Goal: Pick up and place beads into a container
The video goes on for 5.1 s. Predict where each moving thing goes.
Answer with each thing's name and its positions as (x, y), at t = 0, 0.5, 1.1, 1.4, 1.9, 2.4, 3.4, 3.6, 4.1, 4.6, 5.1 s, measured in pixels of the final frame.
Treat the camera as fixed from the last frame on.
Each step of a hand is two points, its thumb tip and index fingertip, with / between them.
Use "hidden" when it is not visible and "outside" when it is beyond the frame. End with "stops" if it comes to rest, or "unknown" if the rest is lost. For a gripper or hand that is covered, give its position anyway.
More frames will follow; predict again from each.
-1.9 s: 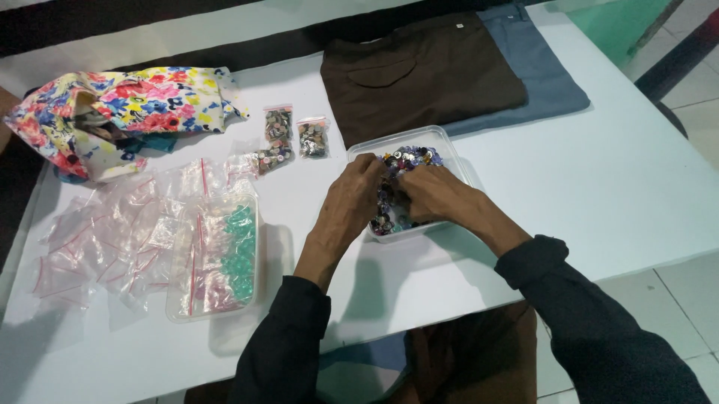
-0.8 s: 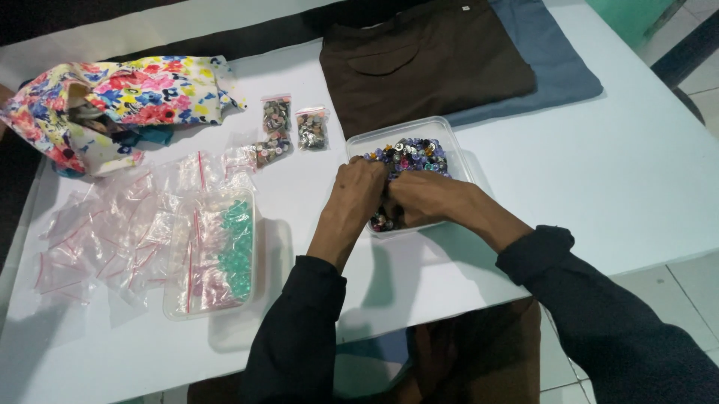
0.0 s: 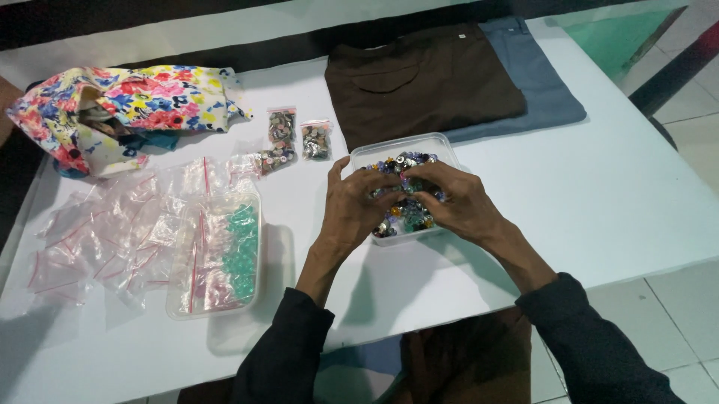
small bunch of turquoise beads: hidden (359, 221) (313, 271) (315, 269) stops
left hand: (400, 195)/(401, 184) (354, 222)/(347, 210) (313, 283)/(297, 266) (370, 239)/(373, 233) (398, 220)/(401, 217) (401, 217)/(397, 212) (383, 199)/(397, 190) (385, 201)/(396, 185) (332, 266)/(325, 260) (317, 290)/(304, 273) (328, 283)/(317, 267)
right hand: (415, 194)/(404, 171) (364, 227)/(357, 214) (329, 284)/(319, 270) (417, 216)/(411, 213) (425, 205)/(418, 207) (429, 217)/(429, 216) (418, 213)/(403, 209) (421, 199)/(404, 177) (342, 279)/(332, 263) (346, 282)/(347, 260) (369, 277)/(356, 269)

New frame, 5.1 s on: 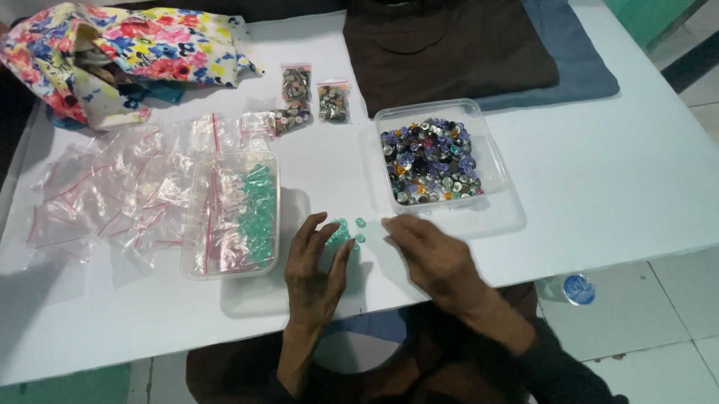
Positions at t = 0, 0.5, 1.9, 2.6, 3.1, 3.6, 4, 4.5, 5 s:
left hand: (348, 242)/(338, 224) (402, 175)/(414, 170) (406, 178)/(408, 179) (415, 166)/(426, 166) (414, 175)/(420, 177) (419, 180)/(419, 180) (407, 170)/(419, 167) (422, 167)/(434, 166) (442, 158)/(444, 158)
right hand: (392, 237)/(380, 228) (431, 193)/(422, 193) (464, 167)/(448, 167) (450, 178)/(453, 168) (456, 163)/(451, 160) (454, 171)/(448, 171) (471, 125)/(462, 116) (454, 150)/(455, 153) (477, 140)/(468, 134)

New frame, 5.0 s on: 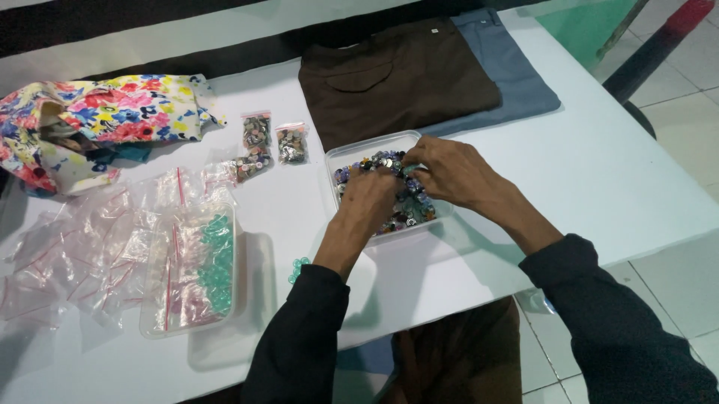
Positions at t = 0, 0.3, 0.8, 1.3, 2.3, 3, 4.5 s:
small bunch of turquoise beads: (299, 269) (299, 269) (299, 269) (299, 269) (303, 253) (306, 255) (316, 252)
left hand: (390, 188)/(393, 188) (382, 187)/(391, 176) (395, 182)/(396, 166) (375, 181)/(375, 166) (308, 271)/(302, 262) (311, 270)/(301, 263) (302, 262)/(300, 246)
right hand: (416, 170)/(408, 164) (417, 168)/(409, 157) (403, 174)/(394, 161) (384, 179)/(372, 161) (316, 271)/(305, 248) (317, 271)/(304, 247) (307, 266)/(310, 242)

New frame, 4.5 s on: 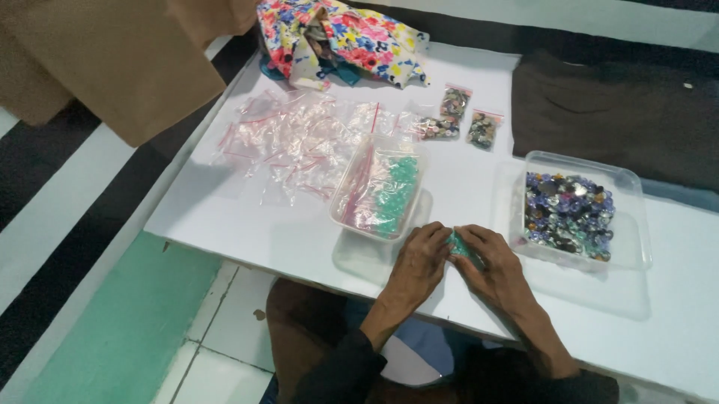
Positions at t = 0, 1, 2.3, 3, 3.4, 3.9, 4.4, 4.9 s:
small clear zip bag: hidden (276, 198) (259, 191) (418, 246) (476, 274) (473, 263) (479, 260) (482, 266)
small bunch of turquoise beads: (462, 247) (442, 249) stops
left hand: (448, 249)/(454, 234) (272, 206)/(259, 182) (248, 200)/(251, 178) (404, 272)/(383, 273) (461, 274)/(451, 278) (437, 258)/(438, 249) (478, 267)/(480, 264) (472, 271)/(472, 270)
right hand: (450, 255)/(458, 235) (292, 222)/(281, 202) (273, 199)/(263, 191) (434, 258)/(430, 244) (495, 275)/(487, 266) (495, 267)/(491, 271) (481, 277)/(472, 261) (486, 276)/(501, 262)

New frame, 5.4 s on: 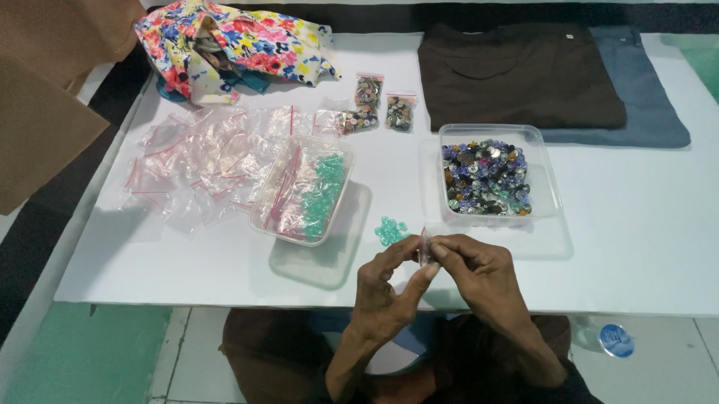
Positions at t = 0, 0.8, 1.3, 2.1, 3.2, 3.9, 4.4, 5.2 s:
small clear zip bag: (425, 245) (409, 236) (431, 270) (411, 279) (370, 229) (375, 219) (365, 220) (367, 220)
left hand: (434, 268)/(428, 236) (406, 255)/(402, 230) (433, 292)/(439, 262) (386, 284)/(397, 286) (362, 237)/(363, 220) (372, 225)/(375, 206) (361, 220)/(360, 209) (363, 221)/(365, 203)
right hand: (436, 248)/(421, 244) (428, 262)/(413, 249) (448, 273)/(426, 257) (427, 298)/(415, 281) (412, 226)/(403, 214) (396, 205)/(390, 197) (402, 211)/(393, 196) (405, 214)/(396, 206)

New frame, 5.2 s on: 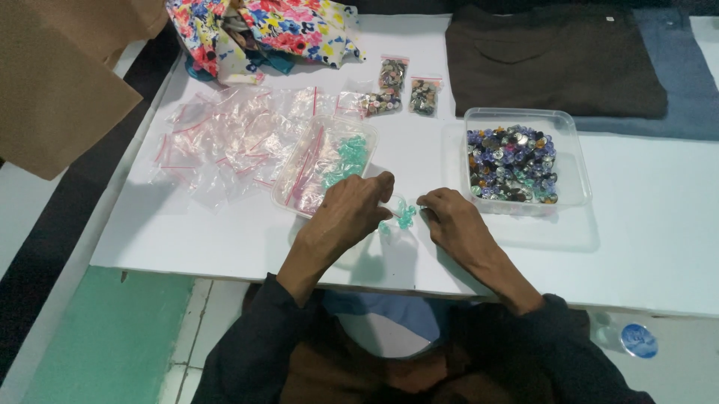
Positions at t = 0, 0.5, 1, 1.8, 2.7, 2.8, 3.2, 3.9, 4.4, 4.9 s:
small bunch of turquoise beads: (406, 214) (406, 214) (401, 220) (398, 221) (398, 221) (398, 221) (398, 221) (395, 222) stops
left hand: (384, 216)/(387, 198) (384, 216)/(388, 189) (376, 217)/(379, 192) (375, 218)/(379, 193) (371, 220)/(375, 195) stops
right hand: (427, 211)/(418, 201) (399, 198)/(393, 184) (420, 219)/(401, 208) (416, 199)/(410, 190) (429, 230)/(420, 221) (426, 227)/(418, 216) (389, 207)/(382, 189) (399, 229)/(402, 215) (416, 213)/(412, 202) (401, 207)/(397, 190)

